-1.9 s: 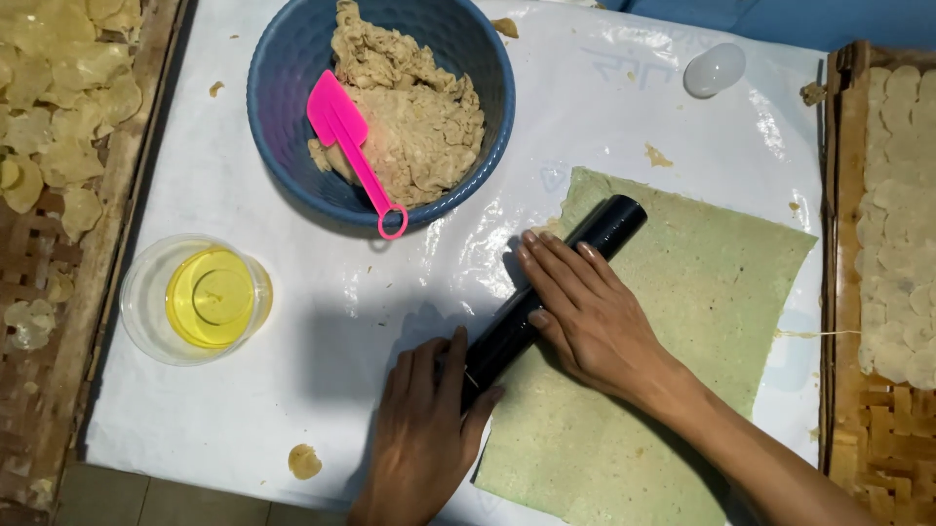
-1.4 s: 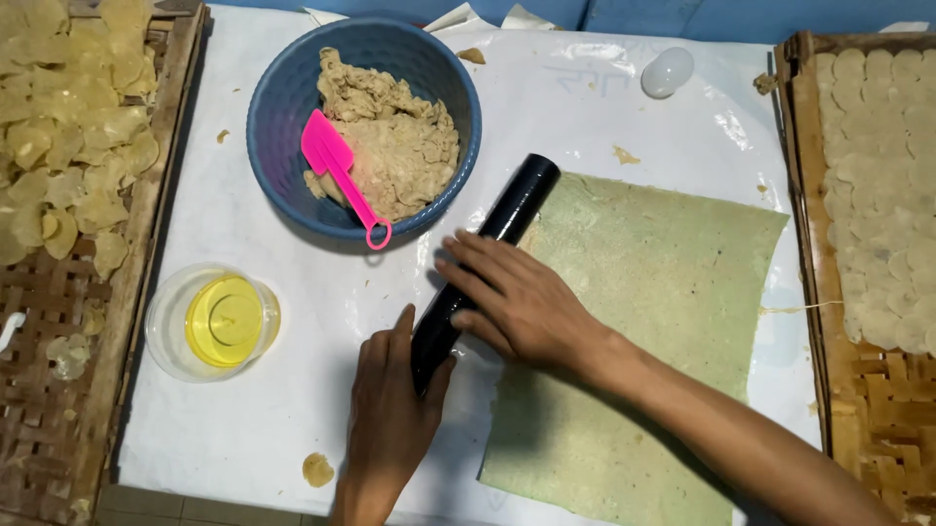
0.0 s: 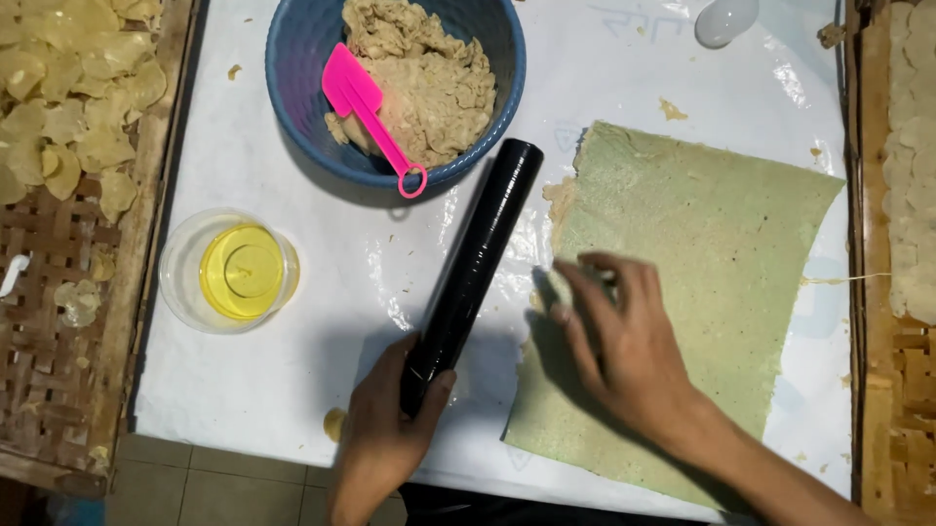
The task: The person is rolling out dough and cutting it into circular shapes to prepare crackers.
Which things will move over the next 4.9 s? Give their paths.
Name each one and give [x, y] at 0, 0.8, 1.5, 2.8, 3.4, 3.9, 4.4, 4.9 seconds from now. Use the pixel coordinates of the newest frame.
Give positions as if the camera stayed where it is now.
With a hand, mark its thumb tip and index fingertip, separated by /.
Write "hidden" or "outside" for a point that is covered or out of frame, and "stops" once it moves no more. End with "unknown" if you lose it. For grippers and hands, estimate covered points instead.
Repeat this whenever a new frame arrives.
black rolling pin: [471, 281] [464, 279] [457, 288] [460, 291] [461, 292] [462, 287] [455, 292] [456, 300]
green sheet with flattened dough: [676, 314] [695, 289] [695, 279] [685, 280] stops
small dough scrap: [559, 197] [559, 197] [559, 197] [550, 198] [543, 175] [650, 298] [568, 395] [633, 430]
left hand: [445, 382]/[425, 340] [429, 386]/[419, 345] [426, 384]/[421, 346] [425, 383]/[428, 349] [427, 382]/[431, 350] [432, 382]/[435, 348] [438, 384]/[441, 347] [441, 395]/[438, 353]
right hand: [558, 305]/[558, 262] [571, 482]/[562, 432] [531, 373]/[553, 299] [539, 260]/[567, 186] [536, 224]/[554, 169] [655, 306]/[651, 283] [577, 405]/[574, 385] [641, 461]/[646, 424]

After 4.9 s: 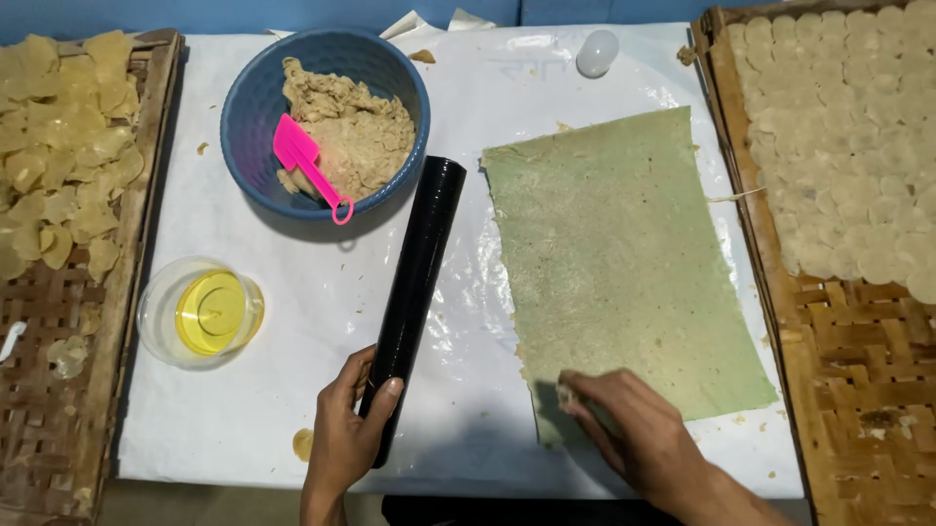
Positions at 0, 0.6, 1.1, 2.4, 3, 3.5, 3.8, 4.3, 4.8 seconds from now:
black rolling pin: [409, 307] [409, 338] [428, 221] [398, 208] stops
translucent white round cutter: [597, 54] [597, 54] [578, 58] [478, 163] [479, 164] [515, 158] [511, 157] [538, 137] [545, 146]
left hand: [396, 386]/[393, 350] [414, 430]/[392, 394] [426, 302]/[393, 270] [463, 175]/[454, 152] [457, 181]/[455, 154] [448, 182]/[453, 150] stops
right hand: [567, 414]/[565, 379] [422, 151]/[422, 134] [573, 82]/[577, 21] [464, 180]/[484, 147] [471, 175]/[490, 155] [504, 173]/[520, 136] [497, 170]/[524, 145] [529, 146]/[541, 121] [532, 157]/[554, 132]

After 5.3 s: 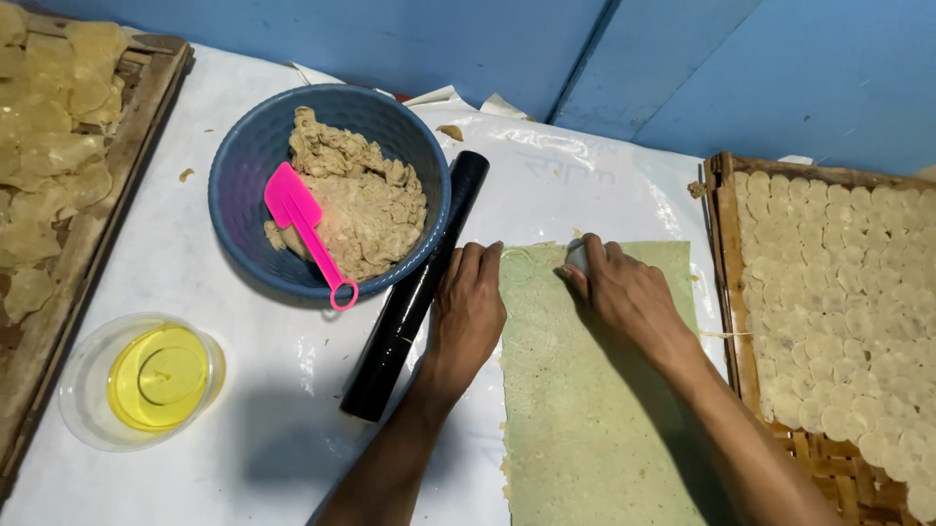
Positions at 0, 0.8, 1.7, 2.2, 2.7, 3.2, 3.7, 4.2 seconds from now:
translucent white round cutter: [579, 259] [615, 253] [665, 268] [650, 263] [715, 273] [685, 262] [674, 280] [520, 302]
left hand: [487, 273]/[499, 246] [492, 273]/[503, 248] [494, 277]/[507, 252] [494, 277]/[509, 252] [495, 275]/[512, 250] [495, 276]/[514, 250] [491, 281]/[509, 251] [513, 314]/[502, 254]
right hand: [569, 268]/[586, 253] [599, 260]/[627, 254] [652, 277]/[670, 250] [637, 268]/[658, 259] [705, 277]/[726, 257] [672, 266]/[693, 264] [670, 294]/[687, 265] [515, 318]/[526, 285]

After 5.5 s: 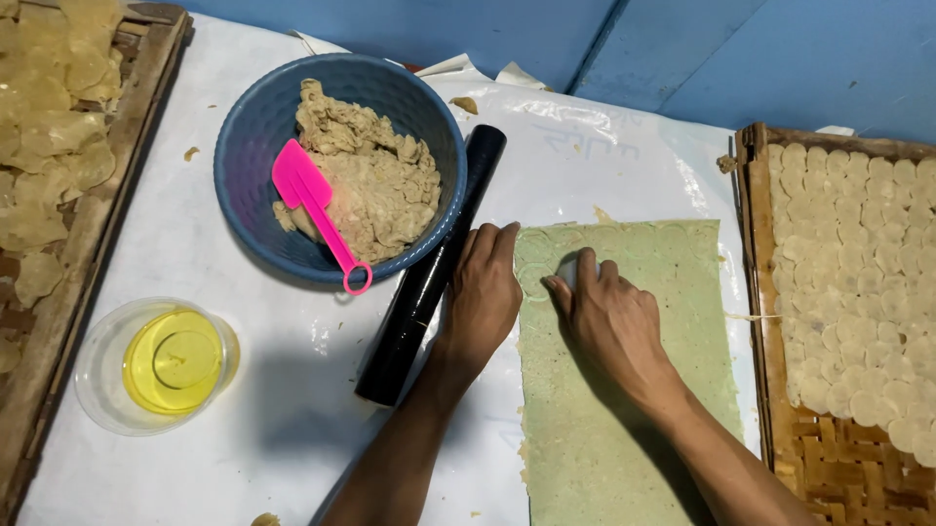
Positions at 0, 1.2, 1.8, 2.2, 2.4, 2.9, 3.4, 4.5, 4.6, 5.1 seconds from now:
translucent white round cutter: [570, 273] [601, 276] [656, 283] [645, 268] [640, 269] [713, 280] [678, 270] [710, 272] [708, 272] [684, 297]
right hand: [551, 284]/[582, 263] [591, 283]/[616, 267] [639, 293]/[663, 265] [624, 268]/[655, 263] [628, 276]/[651, 263] [701, 290]/[719, 268] [660, 274]/[687, 267] [693, 274]/[720, 274] [692, 279]/[720, 273] [669, 308]/[689, 285]

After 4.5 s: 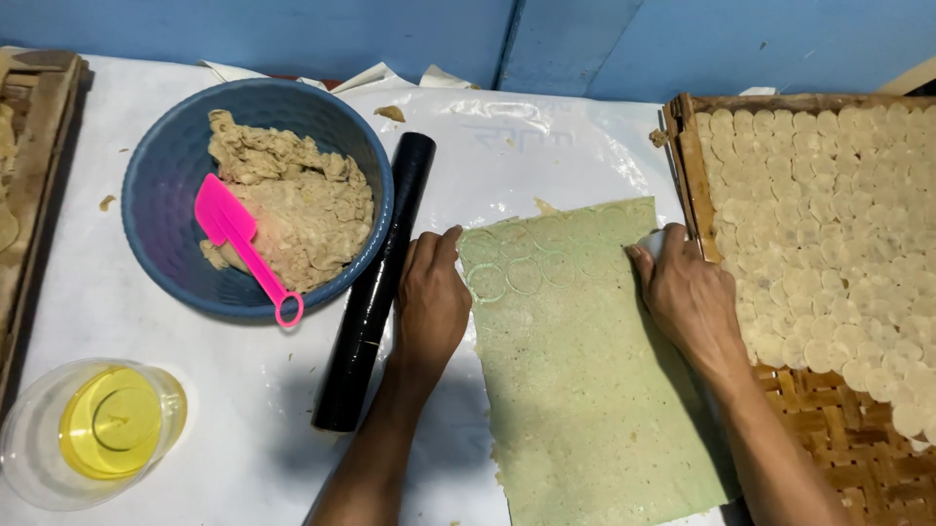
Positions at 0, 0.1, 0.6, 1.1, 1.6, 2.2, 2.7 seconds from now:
translucent white round cutter: [654, 245] [651, 246] [628, 275] [480, 309] [481, 312] [480, 313] [539, 328]
right hand: [637, 251]/[664, 246] [637, 255]/[664, 245] [614, 289]/[633, 263] [469, 329]/[493, 293] [474, 330]/[499, 299] [481, 329]/[494, 300] [525, 345]/[543, 301]

